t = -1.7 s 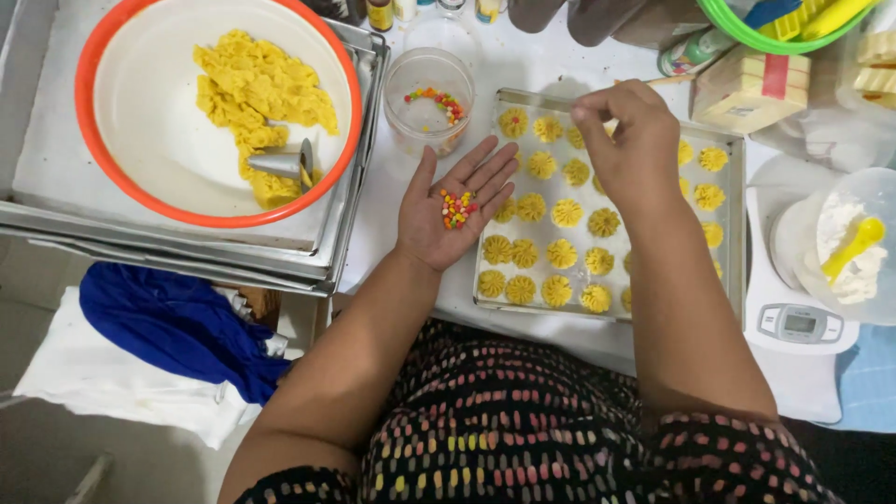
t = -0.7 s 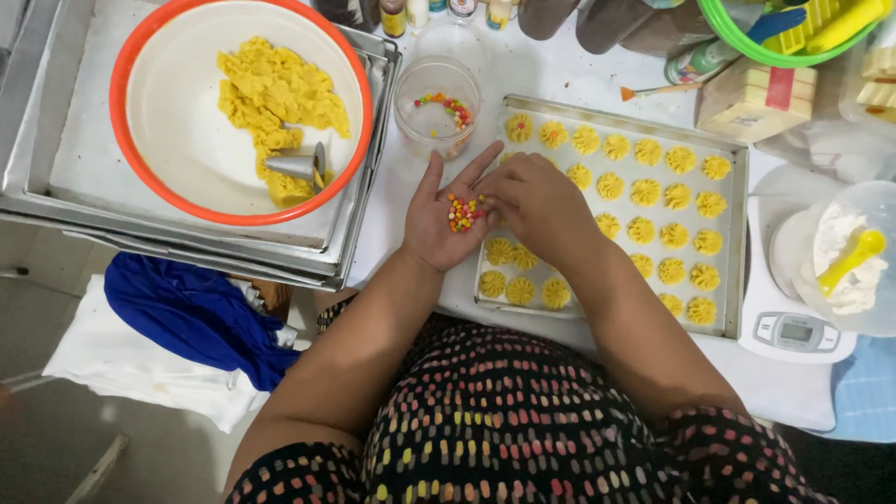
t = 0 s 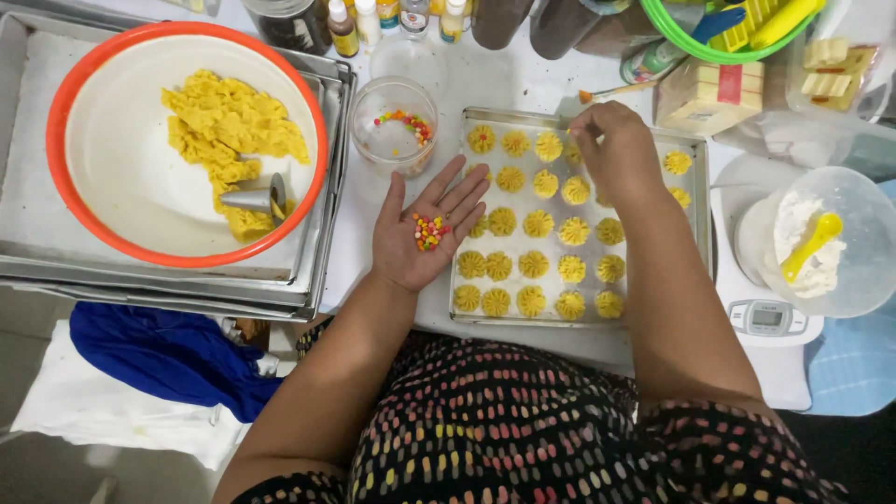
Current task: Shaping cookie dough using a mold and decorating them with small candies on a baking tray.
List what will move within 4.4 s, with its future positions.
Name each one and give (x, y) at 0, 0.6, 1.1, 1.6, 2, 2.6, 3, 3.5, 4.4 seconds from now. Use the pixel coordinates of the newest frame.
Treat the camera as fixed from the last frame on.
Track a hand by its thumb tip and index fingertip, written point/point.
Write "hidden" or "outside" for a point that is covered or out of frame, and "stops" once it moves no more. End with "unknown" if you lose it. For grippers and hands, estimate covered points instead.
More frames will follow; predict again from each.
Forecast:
left hand: (392, 174)/(461, 160) (391, 173)/(460, 159) (391, 173)/(460, 159) (390, 174)/(459, 160) (392, 175)/(459, 160) (386, 175)/(454, 154) (388, 175)/(455, 155) (371, 176)/(437, 153) (372, 178)/(437, 153)
right hand: (572, 135)/(574, 132) (557, 144)/(559, 140) (569, 154)/(564, 149) (568, 152)/(561, 147) (568, 156)/(557, 150) (449, 228)/(450, 220) (443, 232)/(446, 226) (508, 165)/(508, 160) (485, 181)/(488, 178)

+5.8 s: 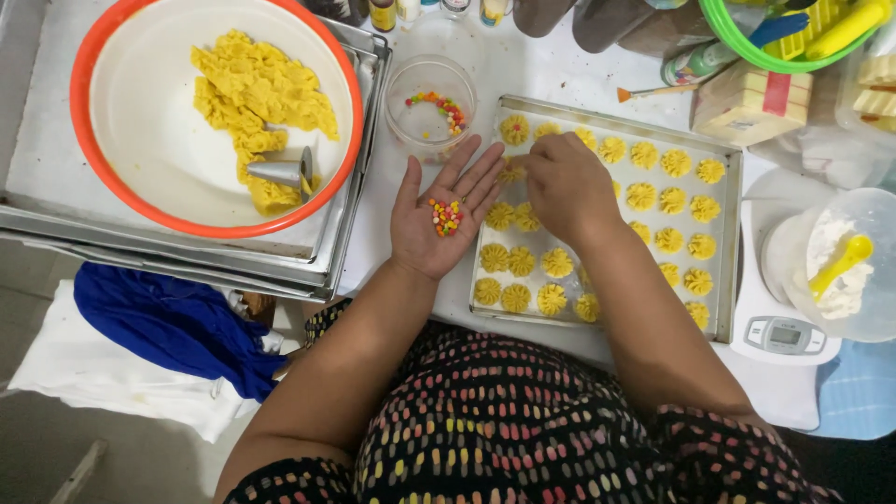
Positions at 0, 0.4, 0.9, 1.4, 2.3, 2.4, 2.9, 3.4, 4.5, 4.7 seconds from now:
small pink candy: hidden hidden (470, 203) (546, 169) (545, 172) (543, 173) (543, 173) hidden (542, 170) (542, 170)
right hand: (527, 170)/(521, 167) (467, 219)/(469, 206) (477, 210)/(482, 201) (549, 173)/(553, 167) (559, 182)/(551, 176) (557, 182)/(550, 178) (557, 184)/(548, 177) (472, 207)/(469, 206) (601, 173)/(599, 167) (591, 179)/(588, 172)

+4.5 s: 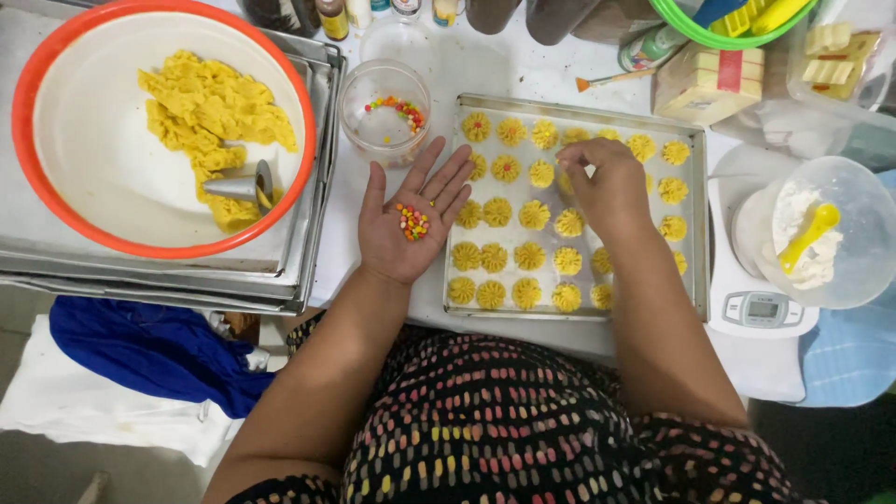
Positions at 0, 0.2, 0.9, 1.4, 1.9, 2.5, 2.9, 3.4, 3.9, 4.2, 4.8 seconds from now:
right hand: (564, 165)/(560, 160) (555, 173)/(551, 166) (563, 177)/(552, 171) (560, 181)/(549, 176) (560, 180)/(549, 176) (562, 179)/(550, 174) (559, 179)/(547, 173) (429, 218)/(425, 209) (489, 177)/(488, 168) (598, 131)/(598, 127) (588, 132)/(586, 131)

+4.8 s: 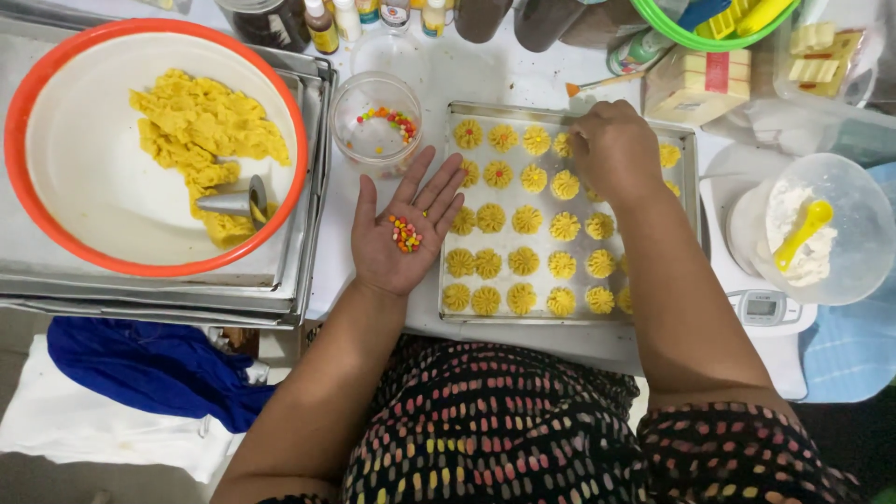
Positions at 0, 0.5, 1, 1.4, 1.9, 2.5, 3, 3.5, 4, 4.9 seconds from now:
handful of small colorful candies: (405, 234) (403, 233) (403, 232) (405, 232) (404, 232) (405, 255) (410, 246) (414, 246) stops
small pink candy: hidden hidden hidden hidden hidden hidden hidden hidden (539, 167) (607, 140)
left hand: (360, 176)/(429, 150) (359, 176)/(429, 150) (359, 175)/(429, 148) (361, 174)/(429, 149) (361, 176)/(429, 150) (366, 197)/(432, 171) (383, 188)/(440, 161) (391, 189)/(445, 163) (387, 195)/(443, 171) (392, 189)/(450, 168)
right hand: (578, 138)/(576, 137) (582, 146)/(576, 141) (590, 143)/(584, 141) (588, 145)/(580, 147) (596, 137)/(585, 127) (428, 245)/(424, 235) (415, 230)/(412, 225) (417, 231)/(417, 223) (538, 171)/(539, 164) (616, 141)/(616, 135)

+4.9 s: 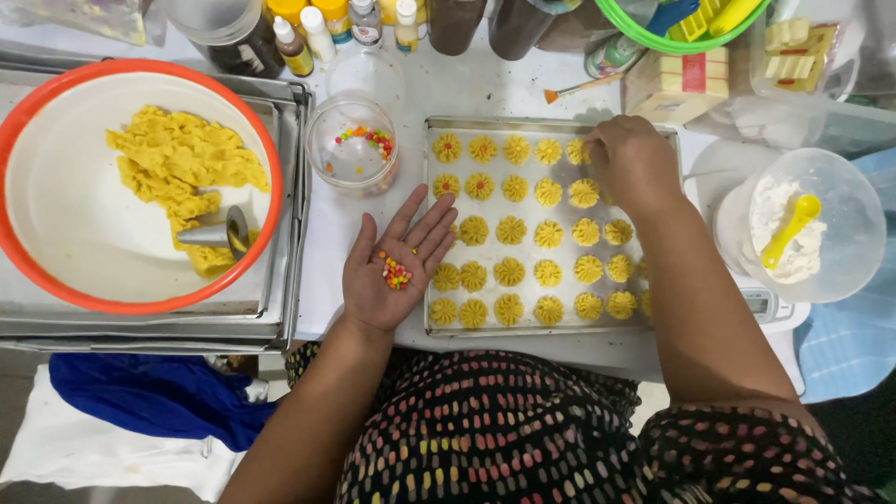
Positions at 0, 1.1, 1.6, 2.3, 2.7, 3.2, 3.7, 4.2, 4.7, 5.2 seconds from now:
left hand: (363, 214)/(422, 187) (363, 218)/(421, 191) (359, 219)/(419, 192) (355, 210)/(411, 211) (360, 215)/(412, 209) (360, 223)/(419, 195) stops
right hand: (594, 147)/(594, 141) (601, 159)/(594, 157) (586, 152)/(570, 142) (386, 259)/(390, 257) (384, 258)/(390, 251) (631, 141)/(636, 138) (629, 153)/(631, 153) (629, 154)/(628, 153) (635, 160)/(626, 160) (638, 164)/(625, 162)

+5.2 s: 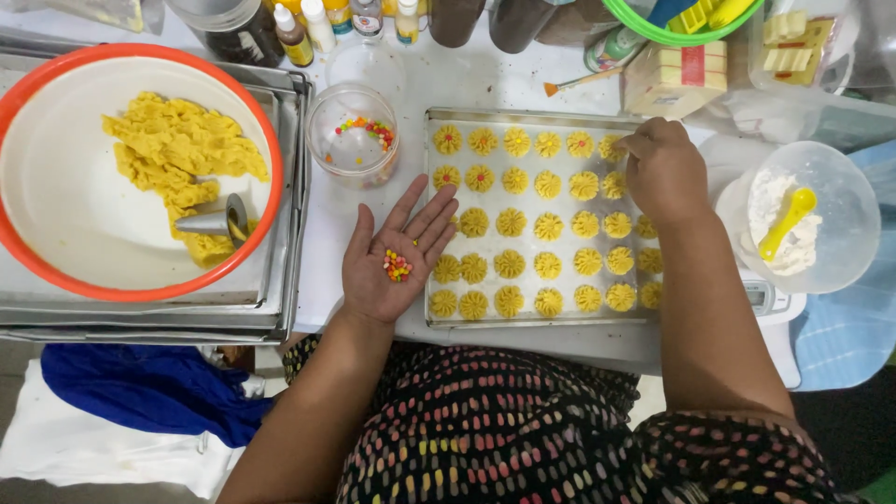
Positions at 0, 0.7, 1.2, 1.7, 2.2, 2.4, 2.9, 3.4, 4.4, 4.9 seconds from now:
left hand: (359, 204)/(422, 177) (354, 208)/(421, 180) (353, 210)/(421, 181) (356, 202)/(417, 184) (358, 209)/(421, 180) (359, 209)/(421, 181) (359, 208)/(419, 183) (360, 207)/(421, 181) (358, 211)/(420, 184) (339, 214)/(403, 178)
right hand: (637, 152)/(624, 151) (509, 197)/(499, 190) (384, 259)/(389, 254) (391, 251)/(395, 247) (398, 257)/(403, 249) (420, 239)/(423, 228) (676, 140)/(679, 148) (661, 144)/(666, 147) (670, 151)/(654, 134) (404, 280)/(405, 268)

